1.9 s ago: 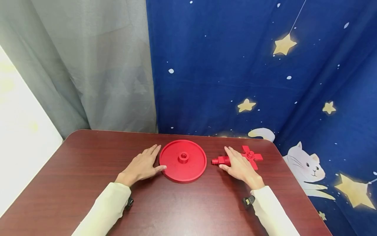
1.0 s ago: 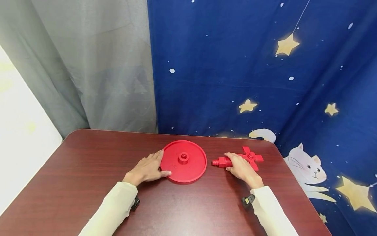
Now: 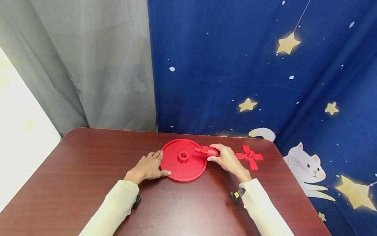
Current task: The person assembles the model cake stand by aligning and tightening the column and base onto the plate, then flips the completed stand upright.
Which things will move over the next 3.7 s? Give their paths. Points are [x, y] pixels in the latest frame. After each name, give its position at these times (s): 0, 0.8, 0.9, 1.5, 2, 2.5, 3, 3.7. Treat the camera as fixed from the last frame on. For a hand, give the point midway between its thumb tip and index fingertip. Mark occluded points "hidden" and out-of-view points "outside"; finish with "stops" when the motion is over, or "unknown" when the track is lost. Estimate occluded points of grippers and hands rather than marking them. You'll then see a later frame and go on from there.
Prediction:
red threaded column: [207, 151] [192, 152] [192, 152] [188, 149] [185, 149] stops
right hand: [205, 153] [192, 151] [191, 151] [185, 144] [181, 146] stops

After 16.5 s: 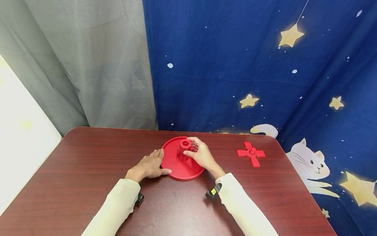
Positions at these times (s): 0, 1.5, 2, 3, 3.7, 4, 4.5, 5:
red cross-shaped base: [252, 153] [252, 153] [252, 153] [252, 153] [250, 149] [247, 147] [236, 144] [221, 142]
right hand: [181, 146] [192, 147] [221, 145] [252, 158] [254, 155] [252, 147] [241, 141] [225, 138]

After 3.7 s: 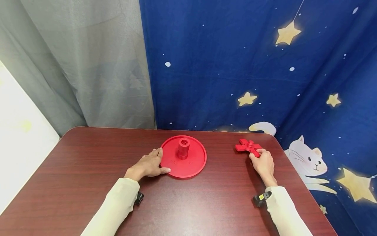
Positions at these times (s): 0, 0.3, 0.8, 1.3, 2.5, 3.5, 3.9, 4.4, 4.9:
red cross-shaped base: [249, 147] [245, 145] [235, 142] [219, 140] [192, 140] [189, 138] [188, 137] stops
right hand: [252, 153] [251, 145] [240, 139] [224, 136] [189, 134] [184, 138] [186, 138] [184, 138] [181, 140]

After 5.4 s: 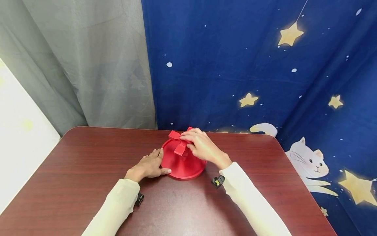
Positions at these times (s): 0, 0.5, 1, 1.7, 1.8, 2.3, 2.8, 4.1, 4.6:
right hand: [180, 143] [188, 134] [191, 136] [192, 144] [191, 145] [190, 146] [191, 134] [192, 146] [192, 147]

